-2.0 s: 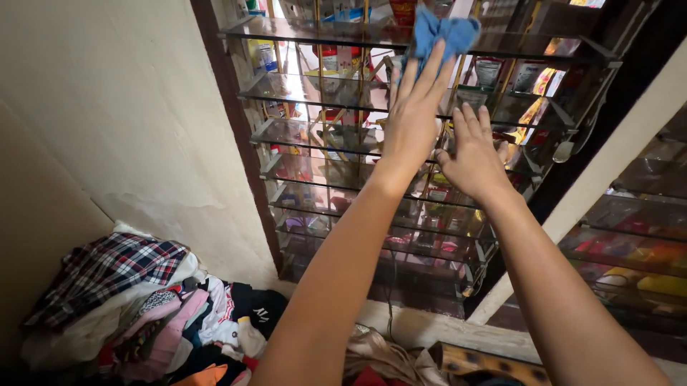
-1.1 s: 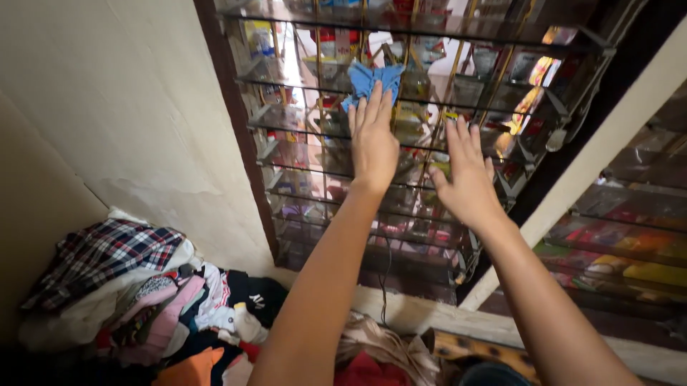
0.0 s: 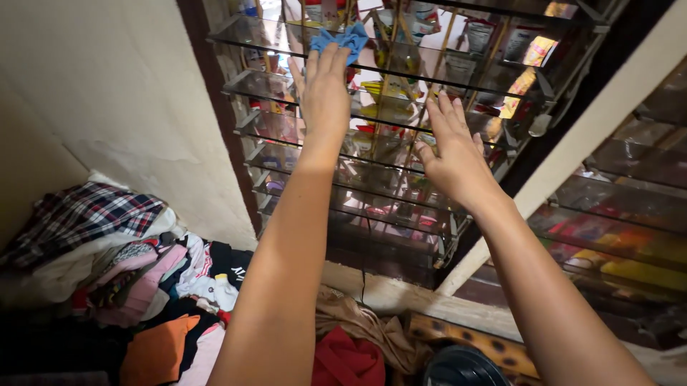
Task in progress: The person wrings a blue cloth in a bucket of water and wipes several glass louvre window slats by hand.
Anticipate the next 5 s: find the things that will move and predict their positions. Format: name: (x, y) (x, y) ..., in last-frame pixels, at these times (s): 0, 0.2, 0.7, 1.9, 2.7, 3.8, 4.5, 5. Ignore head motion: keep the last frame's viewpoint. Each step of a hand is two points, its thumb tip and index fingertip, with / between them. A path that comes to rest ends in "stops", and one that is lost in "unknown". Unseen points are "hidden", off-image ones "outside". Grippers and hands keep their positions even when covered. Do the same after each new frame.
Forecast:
blue cloth: (339, 43) (343, 42) (342, 35) (398, 56) (461, 66) (475, 76) (537, 117) (514, 144)
left hand: (332, 82)/(343, 49) (336, 82)/(347, 48) (336, 78)/(347, 42) (384, 112)/(404, 75) (459, 72)/(466, 63) (544, 77)/(544, 80) (552, 75)/(584, 57) (451, 82)/(454, 67)
right hand: (420, 148)/(431, 99) (417, 147)/(427, 100) (401, 143)/(409, 92) (404, 134)/(413, 78) (451, 128)/(470, 74) (522, 162)/(546, 118) (512, 161)/(531, 146) (613, 105)/(602, 107)

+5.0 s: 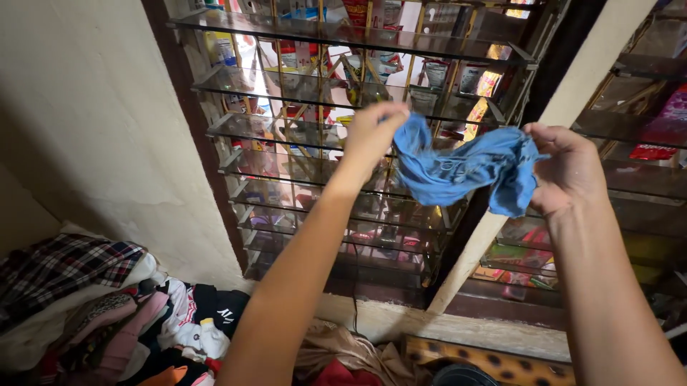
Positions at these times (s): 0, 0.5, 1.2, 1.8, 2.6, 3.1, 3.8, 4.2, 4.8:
blue cloth: (467, 166) (461, 173) (371, 65) (354, 81) (368, 85) (380, 94) (306, 85) (374, 88) (389, 87)
left hand: (406, 116)/(409, 103) (407, 165)/(460, 172) (356, 49)/(346, 40) (404, 87)/(390, 89) (382, 108)/(381, 89) (416, 114)/(397, 96) (316, 91)/(315, 86) (401, 94)/(393, 98) (400, 96)/(393, 91)
right hand: (540, 129)/(533, 131) (509, 111)/(502, 107) (442, 114)/(446, 88) (416, 159)/(425, 108) (394, 123)/(381, 86) (430, 142)/(416, 103) (329, 131)/(323, 87) (415, 132)/(411, 94) (415, 120)/(411, 88)

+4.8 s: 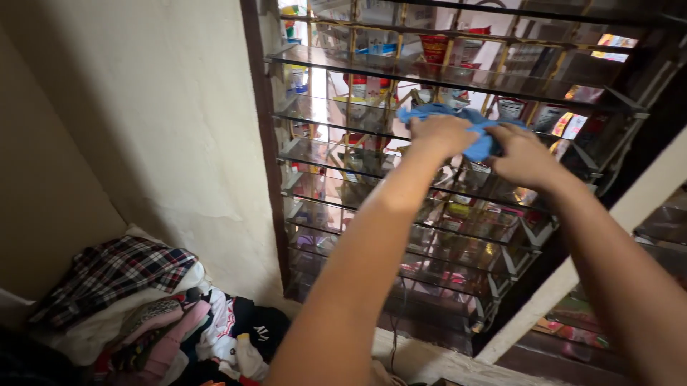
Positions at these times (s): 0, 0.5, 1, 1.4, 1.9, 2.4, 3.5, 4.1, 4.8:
blue cloth: (464, 124) (342, 104) (333, 106) (351, 111) (501, 135) (545, 149) (546, 147) (544, 153) (543, 167)
left hand: (477, 135)/(467, 128) (345, 107)/(340, 98) (331, 107)/(327, 102) (362, 123)/(353, 120) (520, 150)/(504, 139) (558, 163)/(543, 156) (552, 157)/(538, 151) (551, 174)/(539, 161) (529, 199)/(537, 178)
right hand: (490, 160)/(487, 126) (359, 147)/(357, 111) (348, 154)/(343, 114) (388, 166)/(379, 128) (548, 195)/(541, 157) (580, 206)/(581, 170) (569, 197)/(573, 162) (573, 199)/(571, 174) (553, 225)/(552, 209)

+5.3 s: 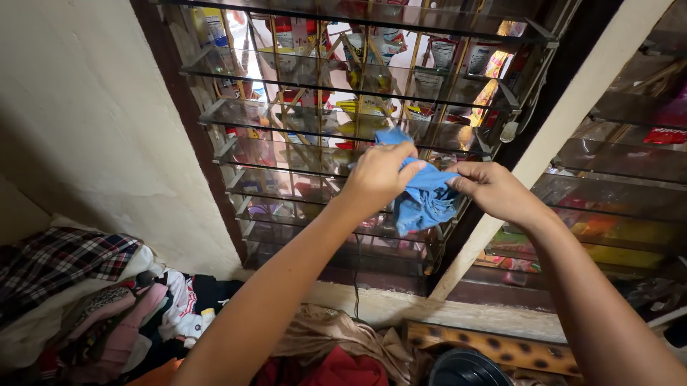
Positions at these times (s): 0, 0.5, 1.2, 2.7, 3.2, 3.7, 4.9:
blue cloth: (422, 191) (427, 173) (400, 145) (380, 135) (303, 130) (303, 128) (268, 129)
left hand: (425, 164)/(412, 156) (375, 137)/(380, 116) (387, 126)/(382, 118) (362, 122)/(365, 113) (275, 111)/(278, 104) (355, 127)/(346, 116) (314, 129)/(313, 116)
right hand: (452, 181)/(445, 181) (462, 136)/(454, 130) (399, 133)/(408, 120) (385, 131)/(393, 119) (311, 114)/(315, 99) (368, 123)/(374, 107) (356, 129)/(362, 111)

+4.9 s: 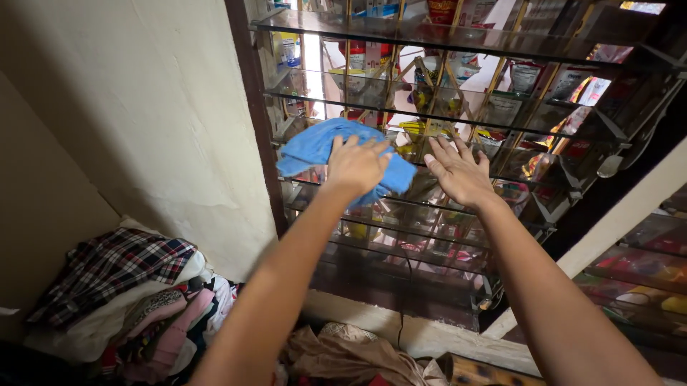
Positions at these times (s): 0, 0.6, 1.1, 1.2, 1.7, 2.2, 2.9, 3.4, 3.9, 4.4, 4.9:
blue cloth: (335, 153) (380, 159) (414, 173) (424, 182) (484, 172) (481, 159) (486, 155) (493, 178) (471, 210) (488, 207) (484, 204)
left hand: (384, 156)/(381, 141) (435, 173)/(431, 159) (467, 140)/(457, 136) (471, 127)/(468, 132) (472, 162)/(466, 144) (486, 157)/(475, 144) (483, 158)/(479, 146) (490, 203)/(492, 180) (461, 221)/(457, 207) (481, 213)/(479, 198) (490, 203)/(486, 188)
right hand: (429, 158)/(433, 139) (440, 152)/(445, 134) (486, 172)/(497, 154) (472, 186)/(496, 171) (538, 153)/(545, 148) (496, 164)/(494, 150) (512, 162)/(511, 150) (510, 214)/(512, 193) (483, 235)/(483, 219) (499, 219)/(497, 204) (497, 205)/(496, 192)

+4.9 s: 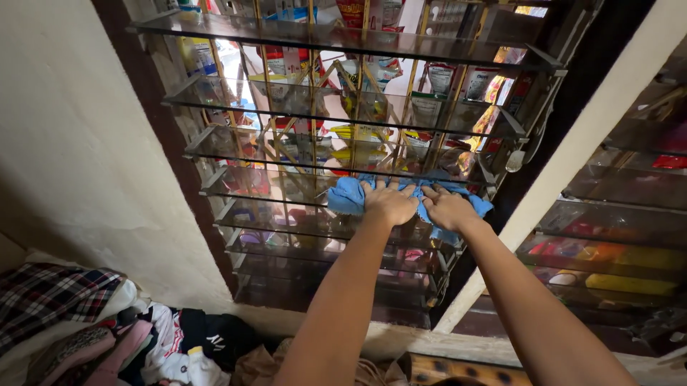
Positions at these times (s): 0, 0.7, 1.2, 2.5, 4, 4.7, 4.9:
blue cloth: (412, 199) (414, 202) (413, 208) (291, 184) (290, 199) (331, 228) (351, 235)
left hand: (413, 198)/(412, 183) (414, 202)/(413, 187) (413, 221)/(413, 206) (283, 184)/(284, 173) (274, 202)/(272, 191) (308, 239)/(310, 224) (326, 242)/(326, 227)
right hand: (425, 199)/(425, 186) (429, 210)/(430, 198) (429, 220)/(426, 210) (299, 203)/(299, 188) (320, 217)/(305, 201) (362, 251)/(346, 238) (374, 251)/(362, 239)

